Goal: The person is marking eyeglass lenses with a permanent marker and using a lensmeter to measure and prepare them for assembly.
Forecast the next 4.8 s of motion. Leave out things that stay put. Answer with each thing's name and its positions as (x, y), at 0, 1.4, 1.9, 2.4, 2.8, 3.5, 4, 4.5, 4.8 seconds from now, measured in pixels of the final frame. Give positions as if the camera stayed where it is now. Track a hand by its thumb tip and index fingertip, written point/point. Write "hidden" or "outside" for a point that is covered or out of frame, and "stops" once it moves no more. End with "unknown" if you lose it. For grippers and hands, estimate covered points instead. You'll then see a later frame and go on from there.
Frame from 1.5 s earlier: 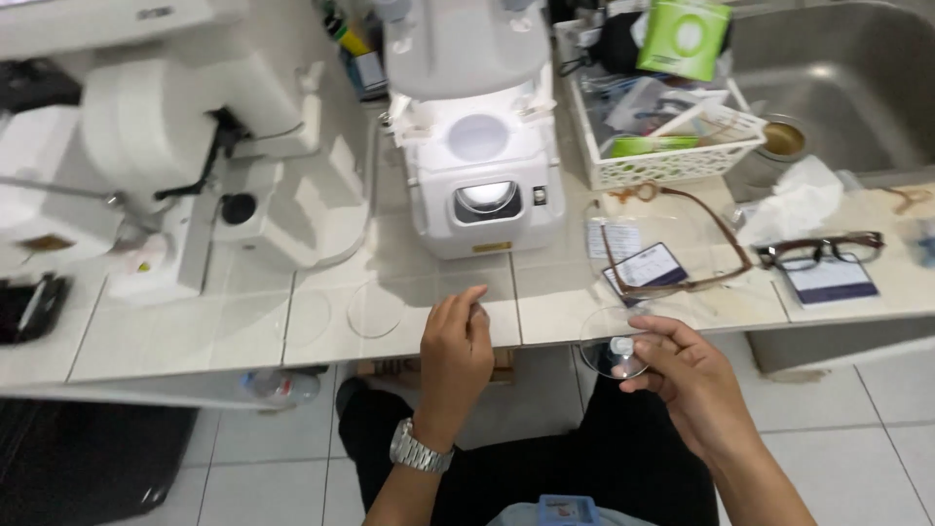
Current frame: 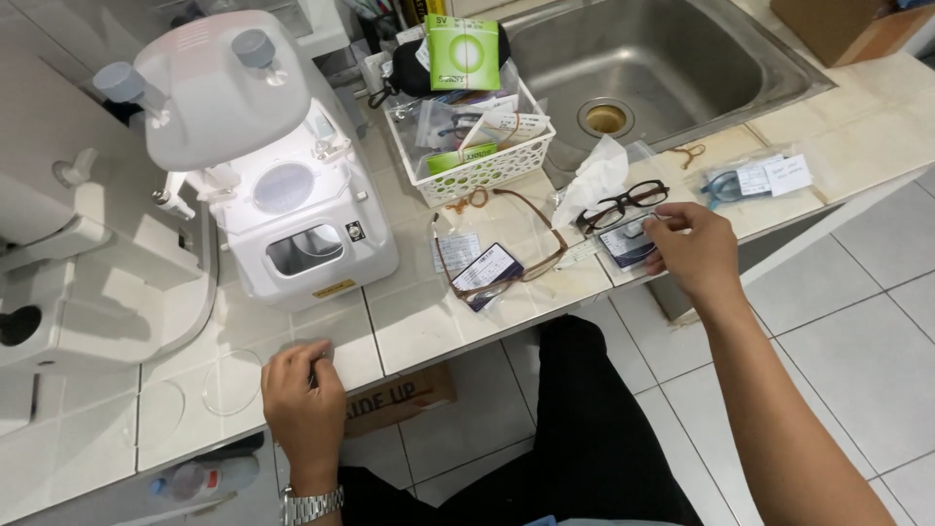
clear round lens: (231, 383) (231, 383) (231, 383) (244, 372) (254, 379) (118, 326) (61, 306) hidden hidden

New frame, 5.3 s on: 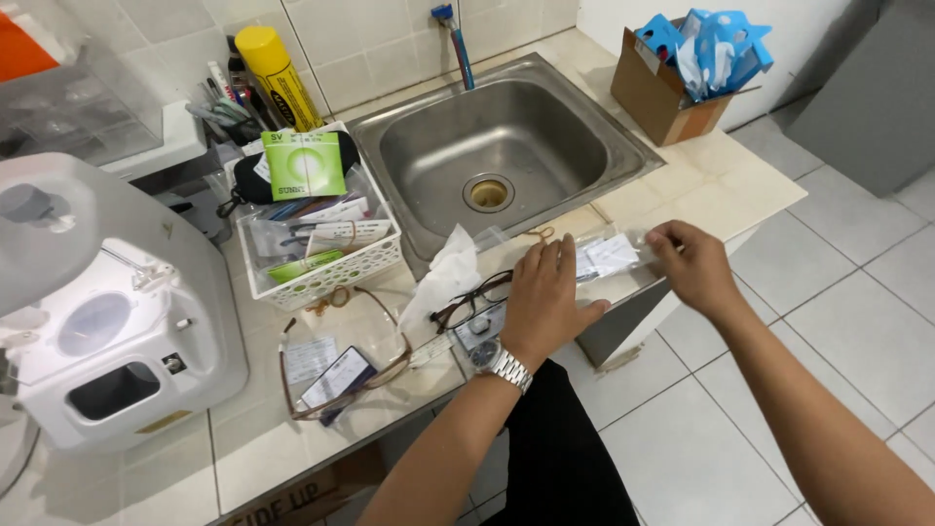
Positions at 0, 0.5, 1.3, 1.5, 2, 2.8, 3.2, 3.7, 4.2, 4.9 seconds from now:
plastic bag with blue glasses and paper slips: (602, 259) (618, 250) (634, 303) (629, 305) (633, 322) (635, 325) (534, 355) (585, 248) (575, 251) (575, 251)
white and navy lens packets: hidden hidden (590, 256) (590, 256) (590, 256) (590, 256) (586, 256) (683, 226) (612, 289) (599, 289)
left hand: (601, 306)/(567, 244) (610, 266)/(594, 229) (625, 292)/(607, 284) (627, 303)/(599, 292) (640, 333)/(596, 305) (648, 340)/(599, 315) (569, 357)/(509, 350) (573, 240)/(551, 240) (630, 313)/(591, 263) (615, 314)/(587, 290)
right hand: (653, 235)/(650, 237) (686, 227)/(678, 233) (683, 295)/(664, 283) (676, 290)/(678, 290) (685, 304)/(680, 308) (683, 272)/(683, 274) (601, 282)/(591, 242) (697, 222)/(664, 198) (615, 279)/(599, 263) (653, 252)/(640, 237)

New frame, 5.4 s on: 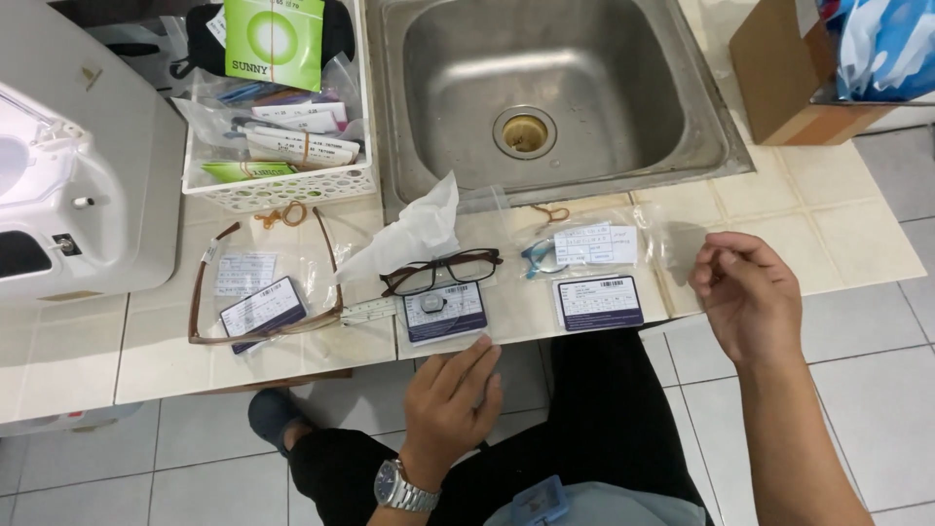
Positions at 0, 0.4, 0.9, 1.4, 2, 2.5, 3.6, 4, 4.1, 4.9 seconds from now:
left hand: (496, 371)/(498, 350) (490, 364)/(497, 340) (498, 370)/(505, 340) (416, 481)/(439, 454) (157, 503)/(201, 471) outside outside outside outside outside
right hand: (720, 258)/(712, 243) (745, 290)/(738, 285) (556, 417)/(553, 393) (502, 435)/(502, 416) (272, 464)/(286, 478) (116, 424)/(113, 459) outside outside outside outside

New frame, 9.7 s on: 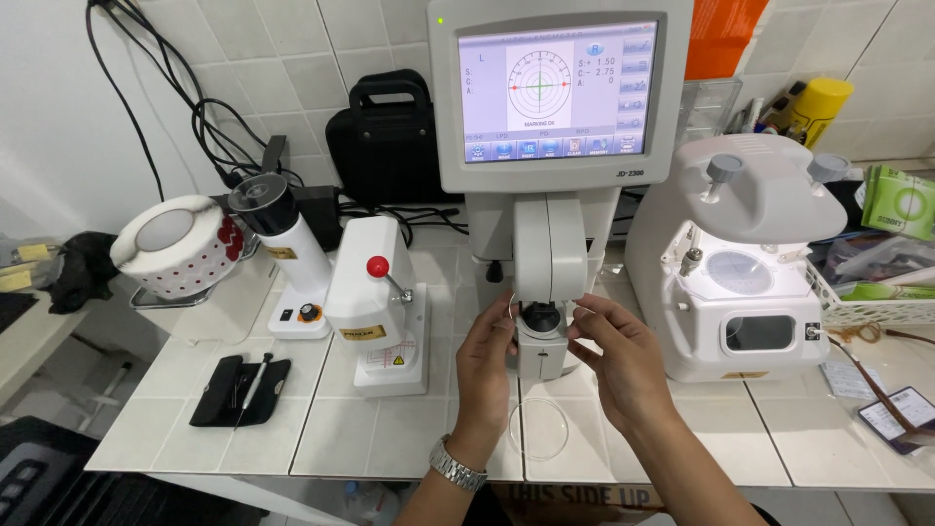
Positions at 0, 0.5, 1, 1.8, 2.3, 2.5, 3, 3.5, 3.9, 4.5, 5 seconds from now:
right hand: (582, 311)/(577, 304) (584, 310)/(577, 301) (592, 244)/(595, 250) (596, 242)/(592, 240) (595, 242)/(590, 240) (595, 242)/(591, 240) (593, 239)/(611, 235) (589, 261)/(608, 261) (589, 259)/(602, 263) (591, 235)/(586, 246) (595, 242)/(586, 242)

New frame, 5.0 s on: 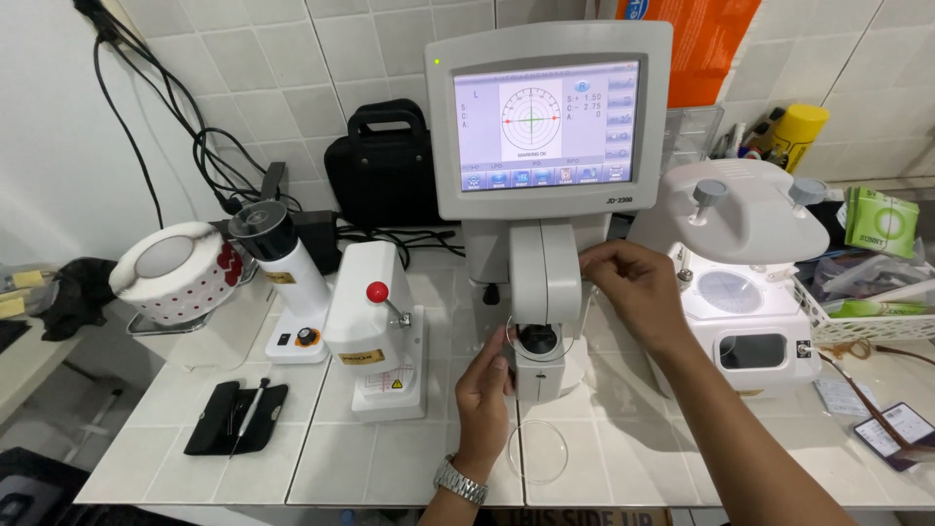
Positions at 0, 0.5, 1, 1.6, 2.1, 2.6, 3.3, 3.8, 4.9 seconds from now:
clear round lens: (539, 336) (539, 335) (538, 335) (529, 335) (564, 327) (714, 393) (771, 397) (775, 371) (797, 342)
permanent marker: hidden hidden hidden hidden hidden hidden hidden (774, 139) (806, 81)
left hand: (499, 360)/(501, 329) (500, 360)/(499, 328) (480, 344)/(493, 329) (495, 337)/(515, 347) (428, 338)/(445, 330) (649, 378)/(655, 355) (783, 429)/(753, 350) (761, 378)/(745, 337) (794, 359)/(758, 313)
right hand: (587, 264)/(578, 265) (581, 283)/(615, 294) (587, 273)/(598, 284) (553, 333)/(545, 339) (589, 334)/(587, 345) (782, 391)/(786, 408) (834, 374)/(783, 357) (803, 125)/(783, 134) (817, 67)/(824, 68)

